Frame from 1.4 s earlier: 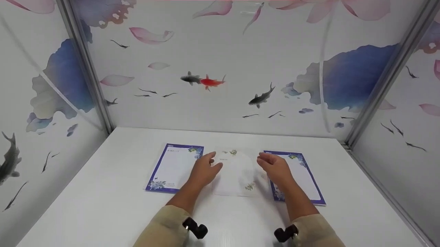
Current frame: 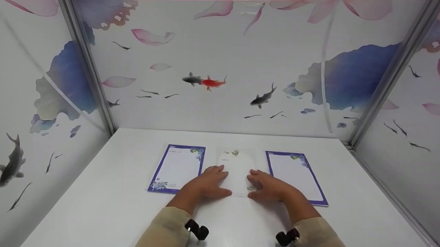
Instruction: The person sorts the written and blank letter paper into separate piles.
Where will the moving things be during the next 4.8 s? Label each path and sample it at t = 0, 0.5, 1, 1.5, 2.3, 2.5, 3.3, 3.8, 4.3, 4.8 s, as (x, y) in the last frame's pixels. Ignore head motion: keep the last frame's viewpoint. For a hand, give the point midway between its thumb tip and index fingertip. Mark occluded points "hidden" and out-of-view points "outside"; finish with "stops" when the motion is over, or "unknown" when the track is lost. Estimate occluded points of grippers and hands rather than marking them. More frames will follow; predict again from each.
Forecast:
white letter paper with floral corners: (236, 172) (236, 171) (237, 171) (240, 170) (230, 167) (218, 166) (182, 169) stops
left hand: (233, 182) (233, 181) (230, 177) (226, 168) (212, 164) (201, 163) (165, 165) (163, 165) (184, 158) (212, 156)

